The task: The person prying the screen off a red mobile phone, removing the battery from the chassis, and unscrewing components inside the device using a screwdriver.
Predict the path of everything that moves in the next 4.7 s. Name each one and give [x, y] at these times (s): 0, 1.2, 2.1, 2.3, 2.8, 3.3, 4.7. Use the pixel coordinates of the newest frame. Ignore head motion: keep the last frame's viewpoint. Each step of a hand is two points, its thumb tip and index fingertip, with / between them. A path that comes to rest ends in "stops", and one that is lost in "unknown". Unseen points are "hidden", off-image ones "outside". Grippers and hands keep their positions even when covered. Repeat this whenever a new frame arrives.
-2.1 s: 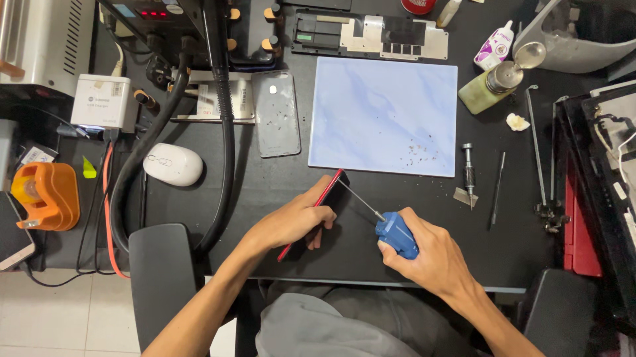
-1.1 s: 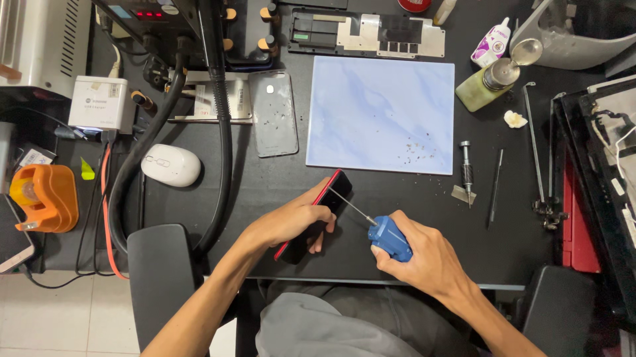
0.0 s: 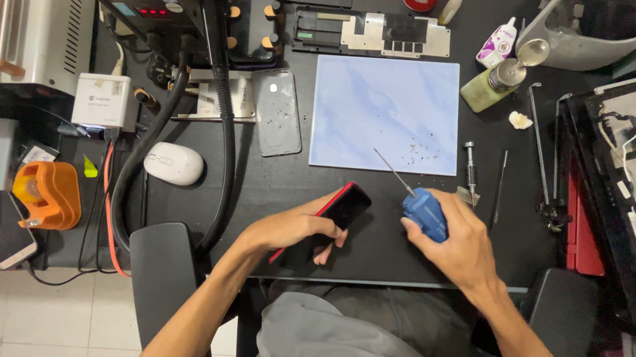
phone screen and chassis assembly: [323, 221] [333, 253] [348, 200] [345, 199] [333, 189] [333, 189] [329, 179]
red phone back cover: [313, 220] [331, 249] [352, 189] [350, 187] [336, 178] stops
left hand: [336, 233]/[353, 218] [348, 267]/[375, 247] [341, 166]/[338, 177] [333, 162]/[333, 174] [327, 161]/[308, 158] [329, 163]/[306, 156] [346, 175]/[309, 131]
right hand: [406, 221]/[425, 191] [385, 266]/[386, 214] [383, 237]/[382, 208] [384, 228]/[376, 189] [375, 222]/[368, 184] [378, 212]/[373, 184] [361, 217]/[365, 211]

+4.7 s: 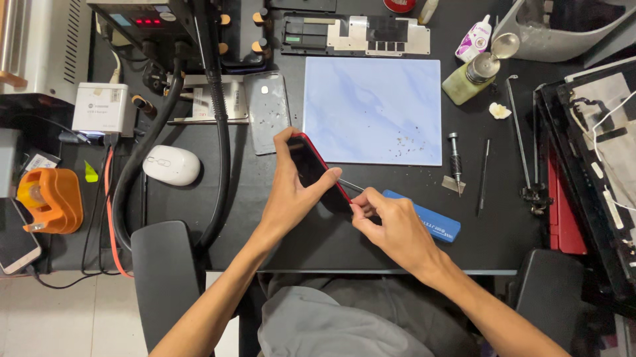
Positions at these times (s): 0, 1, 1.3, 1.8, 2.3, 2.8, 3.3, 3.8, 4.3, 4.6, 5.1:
phone screen and chassis assembly: [321, 176] [318, 185] [321, 188] [323, 192] [321, 188] [316, 183] [315, 175] [317, 177] [328, 181] [335, 187] [348, 204]
red phone back cover: [327, 170] [322, 178] [324, 180] [326, 181] [322, 178] [318, 174] [322, 170] [324, 172] [340, 177] [353, 184] [362, 205]
left hand: [337, 171]/[300, 131] [321, 165]/[299, 149] [318, 165]/[303, 158] [316, 165]/[306, 165] [314, 165]/[298, 161] [315, 165]/[288, 156] [333, 170]/[293, 133] [336, 174]/[300, 132] [346, 190]/[318, 126] [345, 216]/[333, 133] [366, 237]/[349, 148]
right hand: [354, 211]/[357, 206] [360, 223]/[352, 201] [359, 224]/[354, 198] [359, 224]/[352, 189] [362, 215]/[356, 182] [364, 209]/[358, 187] [357, 214]/[350, 195] [351, 213]/[351, 202] [355, 213]/[354, 197] [359, 210]/[356, 192] [365, 211]/[363, 152]

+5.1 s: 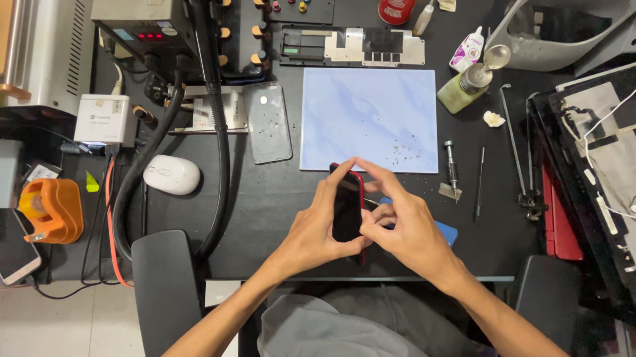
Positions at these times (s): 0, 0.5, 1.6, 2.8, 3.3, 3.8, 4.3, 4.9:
phone screen and chassis assembly: [347, 212] [345, 214] [331, 196] [326, 203] [324, 208] [318, 221] hidden hidden
red phone back cover: [361, 213] [358, 217] [340, 195] [353, 189] [341, 202] [330, 224] stops
left hand: [365, 244]/[347, 158] [366, 244]/[342, 157] [339, 226]/[319, 134] [332, 227]/[321, 136] [330, 236]/[313, 132] [313, 254]/[320, 145] [313, 254]/[323, 150] [312, 254]/[324, 153]
right hand: [363, 219]/[361, 162] [369, 198]/[362, 172] [342, 254]/[343, 202] [387, 228]/[362, 191] [358, 257]/[355, 199] [324, 280]/[347, 229] [325, 276]/[342, 233] [325, 274]/[342, 233]

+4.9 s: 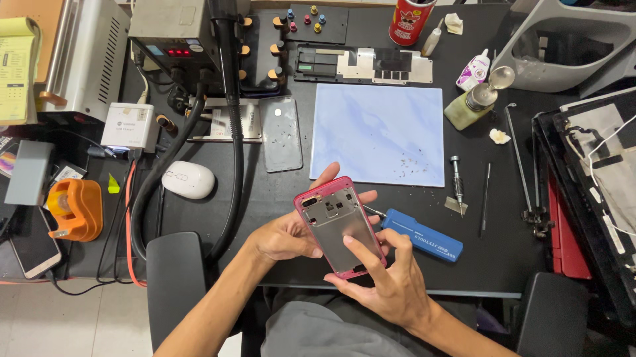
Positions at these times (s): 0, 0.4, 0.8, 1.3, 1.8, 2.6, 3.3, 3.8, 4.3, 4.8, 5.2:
phone screen and chassis assembly: hidden hidden [328, 226] [328, 224] [334, 213] [193, 154] [216, 162] [307, 185] [343, 213] [325, 203] [315, 194]
red phone back cover: [339, 229] [339, 228] [341, 225] [340, 226] [363, 196] [303, 204] [258, 221] [245, 192] stops
white phone battery with yellow edges: hidden hidden hidden hidden [339, 223] [274, 194] [219, 170] [307, 195] [343, 222] [327, 211] [317, 201]
left hand: [321, 257]/[335, 163] [322, 256]/[336, 162] [326, 256]/[336, 158] [325, 244]/[335, 152] [337, 207]/[339, 159] [176, 143]/[186, 124] [200, 144]/[208, 122] [299, 160]/[297, 123] [326, 177]/[345, 160] [303, 170]/[327, 153] [287, 164]/[329, 177]
right hand: [333, 280]/[350, 239] [333, 280]/[350, 238] [335, 284]/[356, 229] [342, 283]/[364, 227] [377, 243]/[382, 210] [312, 233]/[312, 210] [245, 232]/[256, 223] [374, 226]/[379, 205] [368, 249]/[369, 231] [330, 241]/[332, 232] [325, 236]/[325, 228]

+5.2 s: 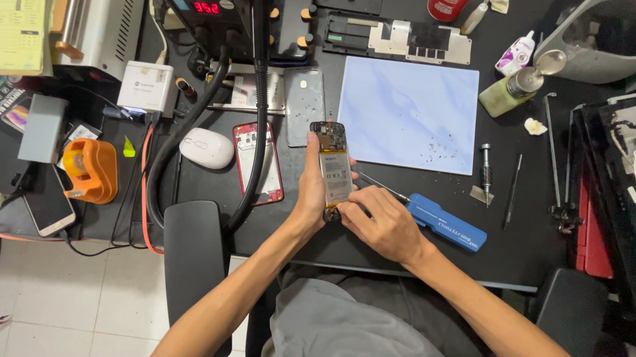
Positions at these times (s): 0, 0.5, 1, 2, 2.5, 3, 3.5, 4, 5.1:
phone screen and chassis assembly: [333, 172] [334, 171] [343, 179] [335, 175] [307, 160] [351, 214] [286, 168] [305, 163] [378, 180]
white phone battery with yellow edges: [336, 178] [337, 178] [354, 167] [357, 194] [384, 157] [286, 160] [266, 170] stops
left hand: [307, 137]/[348, 154] [307, 137]/[350, 151] [322, 142]/[359, 156] [316, 139]/[344, 120] [294, 135]/[306, 122] [367, 249]/[375, 203] [271, 164]/[282, 120] [272, 132]/[316, 125] [354, 165]/[395, 164]
right hand: [343, 215]/[345, 207] [343, 210]/[349, 207] [385, 182]/[378, 169] [377, 184]/[376, 153] [402, 156]/[403, 129] [294, 159]/[299, 135] [289, 175]/[281, 156] [382, 194]/[374, 186] [478, 187]/[497, 166]

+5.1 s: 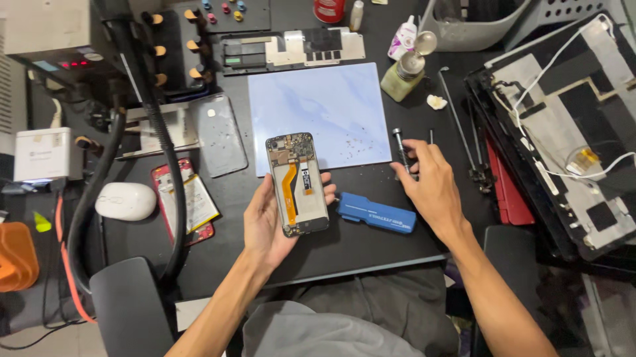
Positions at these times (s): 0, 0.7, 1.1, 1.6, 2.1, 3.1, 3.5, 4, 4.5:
phone screen and chassis assembly: [297, 184] [243, 163] [242, 162] [243, 161] [245, 161] [261, 161] stops
black and silver precision screwdriver: [402, 155] [373, 86] [306, 192] [310, 199] [309, 200] [319, 207] [318, 208] stops
left hand: [268, 176]/[311, 164] [264, 197]/[244, 139] [264, 199]/[242, 142] [265, 205]/[244, 142] [266, 205]/[246, 144] [282, 204]/[250, 146] stops
right hand: [396, 166]/[407, 142] [341, 111]/[357, 85] [292, 208]/[283, 184] [300, 216]/[291, 194] [299, 217]/[292, 195] [303, 221]/[313, 192] [301, 216]/[321, 204] [300, 219]/[318, 203] [296, 221]/[304, 190]

